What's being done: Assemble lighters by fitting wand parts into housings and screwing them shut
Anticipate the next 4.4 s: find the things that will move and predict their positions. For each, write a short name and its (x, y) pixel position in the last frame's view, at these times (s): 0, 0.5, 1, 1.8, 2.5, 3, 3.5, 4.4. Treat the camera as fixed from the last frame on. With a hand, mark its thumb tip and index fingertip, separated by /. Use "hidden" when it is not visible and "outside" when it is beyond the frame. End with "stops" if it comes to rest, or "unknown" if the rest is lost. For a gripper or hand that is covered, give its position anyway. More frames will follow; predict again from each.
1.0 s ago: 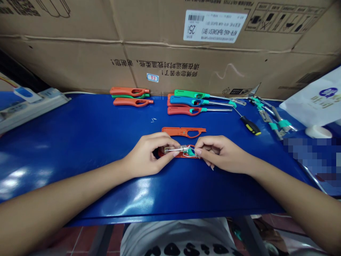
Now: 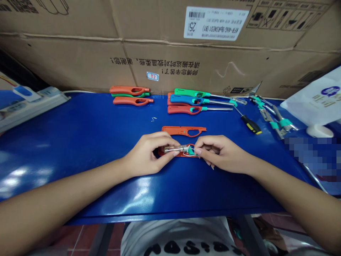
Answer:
right hand: (194, 151)/(197, 157) (194, 151)/(196, 156) (193, 148)/(196, 154) (194, 149)/(195, 154) (193, 150)/(195, 156) (192, 146)/(193, 149) (191, 148)/(194, 152) (193, 145)/(194, 148)

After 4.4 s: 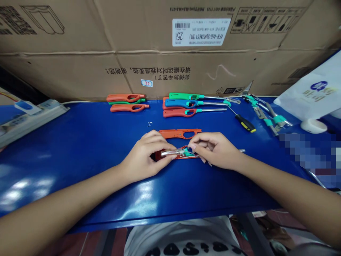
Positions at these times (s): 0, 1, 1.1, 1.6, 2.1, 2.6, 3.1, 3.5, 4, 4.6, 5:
left hand: (176, 156)/(179, 152) (173, 157)/(179, 153) (173, 158)/(179, 153) (172, 156)/(177, 153) (171, 155)/(179, 152) (172, 157)/(178, 155) (171, 157)/(179, 154) (171, 160)/(178, 152) (178, 161)/(190, 156) (175, 161)/(188, 158) (175, 159)/(190, 156)
right hand: (189, 147)/(190, 150) (195, 153)/(197, 153) (196, 152)/(198, 153) (201, 153)/(198, 155) (201, 152)/(197, 154) (197, 156)/(185, 151) (200, 167)/(185, 155) (198, 152)/(189, 149) (197, 156)/(187, 154) (199, 155)/(191, 154) (199, 155)/(190, 154)

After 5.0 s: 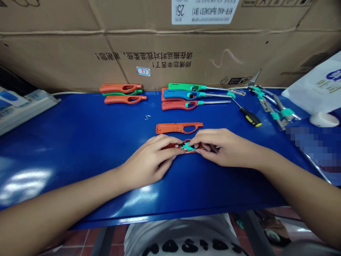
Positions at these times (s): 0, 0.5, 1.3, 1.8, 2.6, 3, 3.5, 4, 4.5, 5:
orange lighter cover half: (179, 128) (179, 128) (179, 128) (179, 128) (179, 128) (179, 128) (190, 119) (184, 135) (184, 141) (183, 141)
lighter wand assembly with teal trigger: (188, 147) (188, 147) (187, 148) (188, 147) (188, 148) (189, 146) (190, 143) (191, 144) (191, 140) (191, 140)
left hand: (173, 155)/(190, 152) (174, 155)/(189, 152) (175, 155)/(190, 153) (174, 155)/(188, 153) (169, 155)/(177, 151) (169, 155)/(177, 149) (171, 147)/(176, 136) (170, 145)/(173, 130) (169, 149)/(173, 137) (169, 149)/(174, 138)
right hand: (199, 150)/(190, 150) (200, 151)/(190, 150) (199, 151)/(189, 150) (201, 149)/(193, 149) (202, 143)/(208, 145) (206, 130)/(200, 124) (204, 127)/(205, 128) (198, 133)/(192, 124) (192, 148)/(187, 137) (192, 148)/(188, 138)

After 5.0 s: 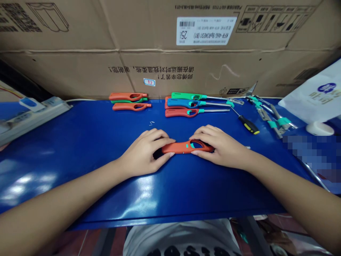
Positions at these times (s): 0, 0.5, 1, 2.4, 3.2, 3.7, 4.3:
orange lighter cover half: (185, 146) (186, 147) (186, 149) (183, 145) (182, 156) (186, 157) (186, 148)
orange lighter housing base half: (185, 152) (186, 152) (186, 153) (183, 148) (182, 158) (185, 159) (186, 149)
lighter wand assembly with teal trigger: (192, 146) (192, 145) (193, 147) hidden (197, 150) (240, 148) (194, 146)
left hand: (172, 154)/(176, 143) (172, 154)/(176, 145) (173, 157)/(177, 147) (174, 152)/(175, 150) (179, 145)/(177, 168) (180, 167)/(185, 157) (173, 155)/(178, 147)
right hand: (194, 153)/(190, 144) (194, 154)/(188, 144) (192, 155)/(187, 143) (200, 147)/(198, 146) (197, 156)/(192, 149) (193, 163)/(187, 155) (201, 150)/(199, 147)

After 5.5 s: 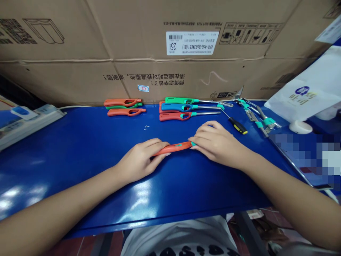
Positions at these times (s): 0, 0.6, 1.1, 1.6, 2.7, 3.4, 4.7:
orange lighter cover half: (174, 148) (170, 153) (176, 150) (179, 147) (185, 155) stops
lighter wand assembly with teal trigger: (192, 144) (178, 152) (185, 148) (190, 146) (197, 154) stops
black and yellow screwdriver: (233, 122) (233, 122) (233, 122) (233, 122) (227, 106) (169, 131) (197, 130)
tiny silver screw: hidden hidden hidden hidden hidden (143, 131) (168, 150)
left hand: (166, 154)/(171, 148) (172, 160)/(165, 166) (172, 158)/(174, 144) (168, 156)/(170, 145) (166, 158)/(172, 147) (170, 163)/(173, 151) (176, 158)/(175, 149)
right hand: (193, 146)/(190, 142) (192, 153)/(192, 150) (197, 147)/(199, 145) (202, 144)/(202, 142) (219, 110)/(221, 110) (168, 132)/(167, 131) (203, 114)/(200, 125)

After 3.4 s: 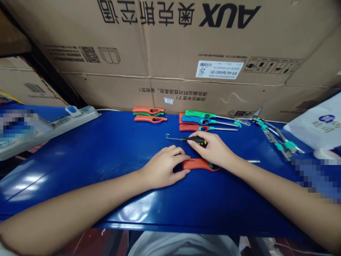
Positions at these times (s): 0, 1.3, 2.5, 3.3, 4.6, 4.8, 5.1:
black and yellow screwdriver: (192, 141) (220, 144) (226, 151) (230, 166) (238, 158) (235, 159) (235, 158)
tiny silver screw: (167, 138) (191, 158) (196, 167) (201, 176) (202, 172) (202, 172) (205, 173)
left hand: (189, 171)/(192, 161) (199, 167)/(196, 158) (195, 169)/(195, 170) (199, 179)/(197, 182) (198, 173)/(200, 174) (199, 174)/(201, 175) (199, 181)/(203, 164)
right hand: (189, 141)/(188, 141) (228, 130)/(222, 139) (228, 142)/(226, 147) (221, 176)/(246, 154) (233, 161)/(257, 141) (228, 163)/(253, 143) (227, 160)/(249, 140)

